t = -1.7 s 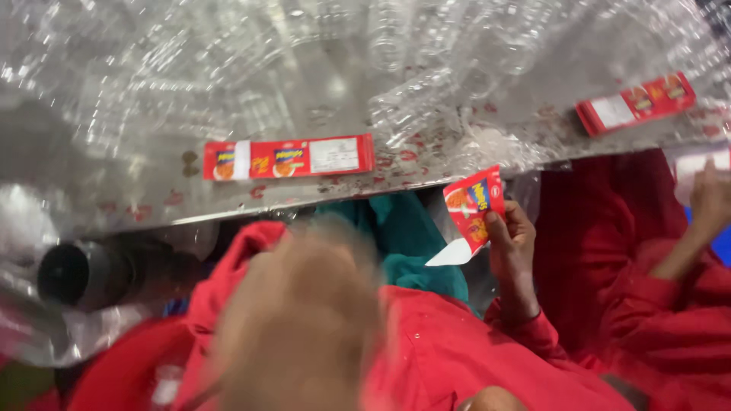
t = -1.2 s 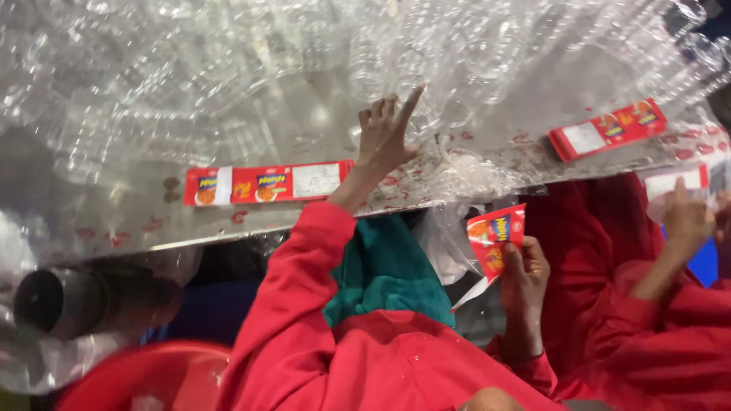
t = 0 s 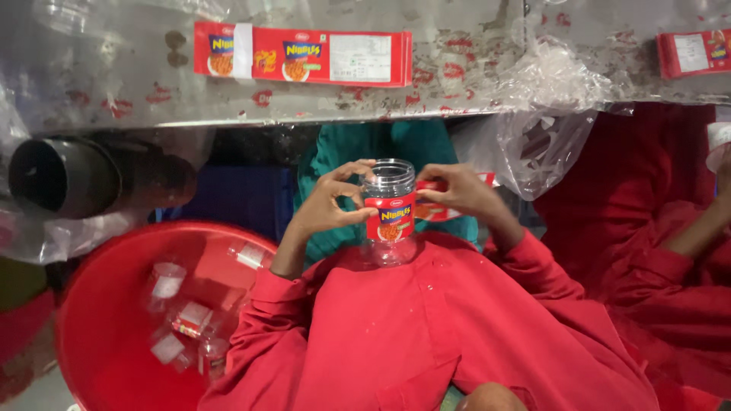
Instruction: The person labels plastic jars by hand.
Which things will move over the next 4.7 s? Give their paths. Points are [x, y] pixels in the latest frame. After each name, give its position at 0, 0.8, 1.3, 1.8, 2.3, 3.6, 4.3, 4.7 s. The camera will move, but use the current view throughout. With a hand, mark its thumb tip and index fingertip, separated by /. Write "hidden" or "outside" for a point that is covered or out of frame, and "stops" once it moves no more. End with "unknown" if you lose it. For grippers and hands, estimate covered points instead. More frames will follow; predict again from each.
clear plastic jar: [389, 212] [384, 141] [243, 277] hidden hidden hidden hidden hidden
red Nibbles label: [409, 212] [387, 140] [245, 281] hidden hidden hidden hidden hidden
red Nibbles label: [303, 55] [303, 55] [303, 55] [303, 55] [304, 73] [397, 174] [389, 147] [322, 170]
left hand: [371, 214]/[354, 208] [359, 152]/[359, 149] [280, 226]/[258, 208] [376, 78]/[386, 29] [372, 97]/[380, 71] [403, 164]/[398, 160] [370, 136]/[373, 131] [255, 126]/[213, 115]
right hand: [419, 194]/[421, 182] [385, 174]/[386, 165] [419, 152]/[426, 133] [435, 168]/[436, 156] [412, 135]/[411, 125] [409, 161]/[406, 148] [476, 124]/[477, 112] [401, 180]/[401, 170]

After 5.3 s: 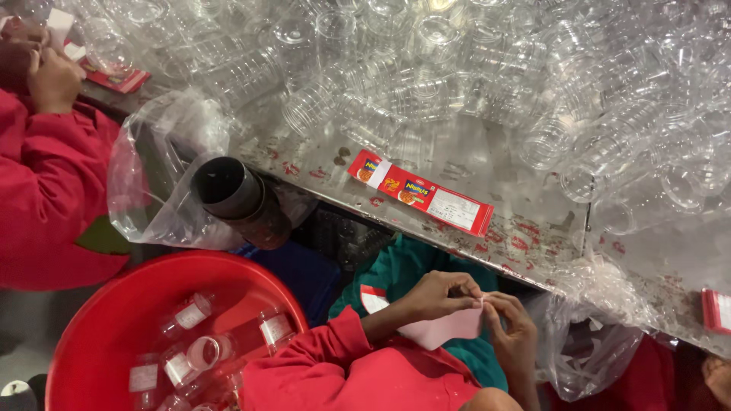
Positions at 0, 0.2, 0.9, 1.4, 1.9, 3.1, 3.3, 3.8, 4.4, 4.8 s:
clear plastic jar: [371, 123] [371, 123] [371, 123] [371, 123] [394, 132] [453, 325] [491, 276] [482, 282] hidden hidden
red Nibbles label: [432, 325] [428, 331] [438, 297] [449, 298] [524, 311] [449, 328] [469, 279] [477, 283] hidden hidden
left hand: [477, 304]/[478, 296] [475, 305]/[478, 300] [458, 291]/[464, 286] [465, 252]/[467, 252] [384, 129]/[364, 121] [423, 318]/[419, 290] [440, 285]/[438, 280] [447, 289]/[444, 288] [366, 282]/[367, 256] [465, 236]/[493, 200]
right hand: [489, 307]/[489, 302] [483, 309]/[487, 301] [598, 317]/[598, 313] [469, 309]/[470, 294] [548, 325]/[551, 322] [460, 326]/[470, 307] [471, 303]/[518, 282] [463, 307]/[467, 299] [492, 303]/[498, 294] [500, 312]/[504, 305]

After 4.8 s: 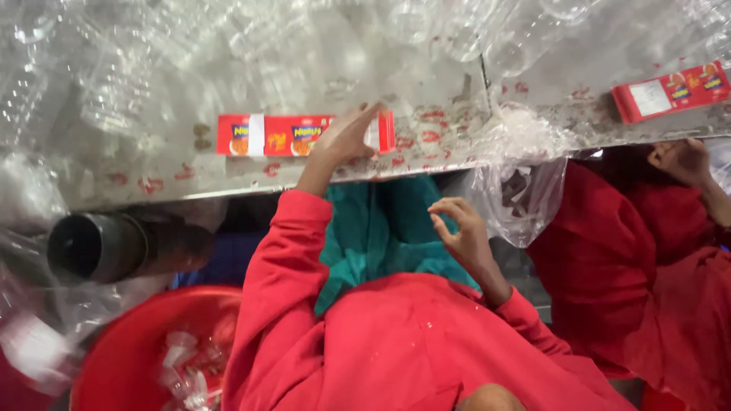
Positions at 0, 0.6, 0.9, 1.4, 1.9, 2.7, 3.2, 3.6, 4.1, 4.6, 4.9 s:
clear plastic jar: hidden [467, 23] [467, 23] [467, 23] [467, 23] [467, 23] [467, 23] [467, 23] [467, 23] [467, 23] [453, 81]
red Nibbles label: [305, 134] [307, 144] [318, 139] [398, 212] [392, 241] [314, 202] [396, 228] [382, 227] [379, 218] [482, 188] [527, 208]
left hand: [372, 155]/[378, 102] [368, 149]/[351, 147] [365, 134]/[364, 127] [404, 214]/[405, 207] [394, 213]/[396, 207] [255, 191]/[237, 181] [410, 220]/[407, 214] [404, 215]/[404, 211] [394, 212]/[398, 207] [513, 125]/[516, 131] [563, 48]/[556, 12]
right hand: [434, 216]/[434, 208] [379, 164]/[387, 139] [378, 168]/[381, 148] [412, 199]/[411, 187] [403, 215]/[402, 207] [394, 235]/[393, 223] [422, 222]/[424, 210] [408, 225]/[411, 211] [514, 184]/[518, 180] [492, 196]/[489, 175] [541, 209]/[533, 207]

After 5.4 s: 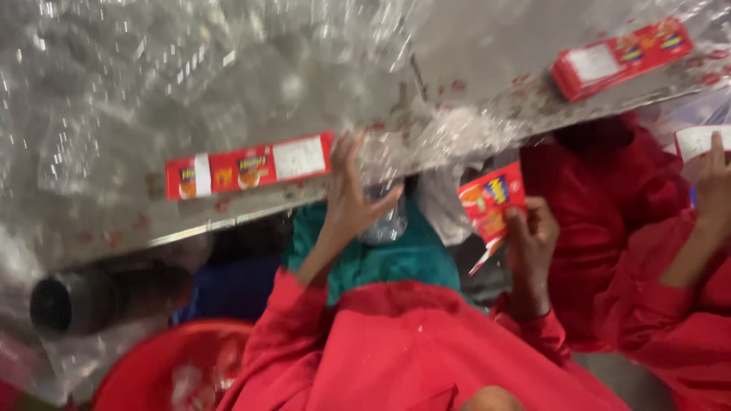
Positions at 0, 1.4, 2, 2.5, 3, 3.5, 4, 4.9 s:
clear plastic jar: [382, 188] [358, 204] [347, 222] [245, 86] [254, 83] stops
red Nibbles label: [492, 205] [345, 207] [348, 222] [266, 96] stops
red Nibbles label: [250, 166] [250, 166] [250, 166] [250, 166] [250, 166] [266, 152] [358, 247] [358, 234]
left hand: [399, 191]/[360, 138] [330, 223]/[330, 228] [319, 225]/[316, 223] [252, 77]/[245, 62] [332, 173]/[337, 116] [322, 139]/[319, 137] [357, 234]/[354, 228] [346, 225]/[348, 221]
right hand: [511, 208]/[512, 210] [358, 238]/[395, 196] [369, 220]/[380, 212] [381, 225]/[381, 214] [381, 231]/[379, 222] [336, 179]/[333, 164] [360, 231]/[362, 215] [428, 175]/[426, 173]

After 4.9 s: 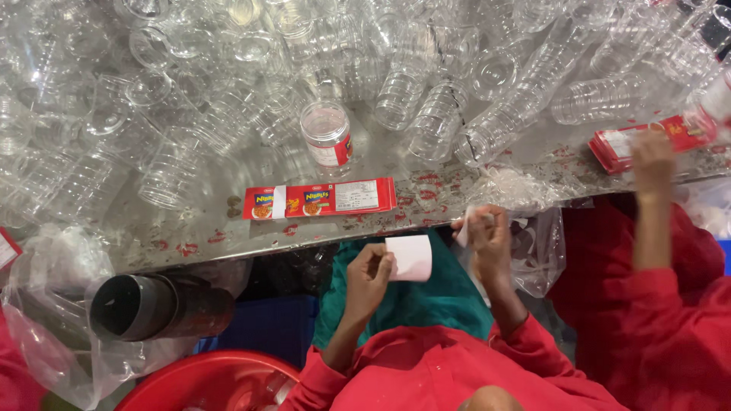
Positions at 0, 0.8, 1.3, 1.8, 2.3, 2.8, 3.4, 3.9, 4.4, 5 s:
clear plastic jar: [400, 96] [400, 96] [400, 96] [400, 96] [404, 184] [409, 277] [401, 303] [407, 237] [395, 248] [277, 152]
red Nibbles label: [408, 258] [390, 287] [380, 279] [400, 264] [493, 223] [507, 238] [418, 294] [391, 240] [386, 244] [285, 163]
left hand: [391, 256]/[393, 253] [415, 272]/[413, 266] [412, 268]/[418, 262] [415, 260]/[420, 258] [424, 61]/[395, 43] [398, 263]/[389, 246] [388, 304]/[375, 302] [377, 257]/[376, 253] [369, 255]/[365, 260] [285, 146]/[282, 139]
right hand: [467, 218]/[464, 216] [433, 271]/[432, 265] [428, 261]/[430, 258] [516, 241]/[517, 227] [501, 239]/[495, 235] [529, 251]/[526, 251] [436, 283]/[438, 278] [405, 269]/[437, 223] [398, 271]/[400, 265] [419, 258]/[420, 251]

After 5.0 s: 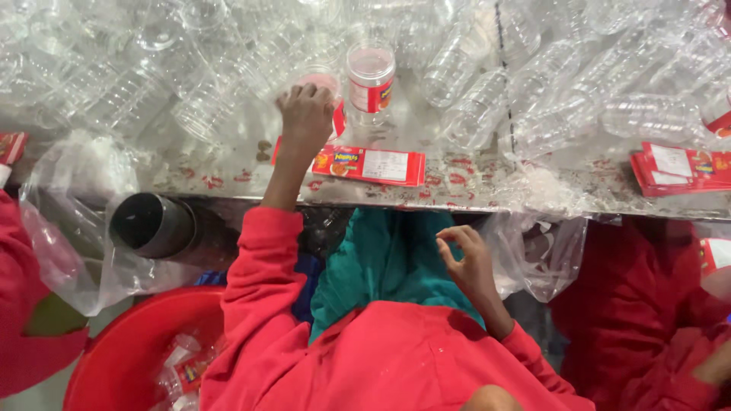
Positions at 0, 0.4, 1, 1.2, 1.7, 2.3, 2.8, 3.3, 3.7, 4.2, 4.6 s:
clear plastic jar: [320, 108] [282, 103] stops
red Nibbles label: [335, 119] [277, 102] stops
red Nibbles label: [349, 162] [349, 162] [349, 162] [347, 160] [476, 218] [408, 255] [417, 243] [354, 216] [411, 242] [423, 239] [435, 229]
left hand: [329, 103]/[327, 96] [401, 185]/[417, 144] [404, 187]/[417, 152] [399, 171]/[403, 164] [453, 221]/[457, 216] [413, 241]/[408, 242] [410, 238]/[415, 232] [305, 185]/[315, 175] [426, 245]/[427, 237] [428, 251]/[430, 246] [427, 240]/[431, 237]
right hand: [440, 241]/[442, 234] [435, 248]/[436, 241] [421, 242]/[421, 236] [413, 226]/[413, 218] [402, 190]/[400, 168] [417, 240]/[413, 233] [449, 226]/[443, 226] [403, 261]/[406, 249] [438, 251]/[437, 241] [433, 252]/[436, 241] [519, 254]/[514, 233]

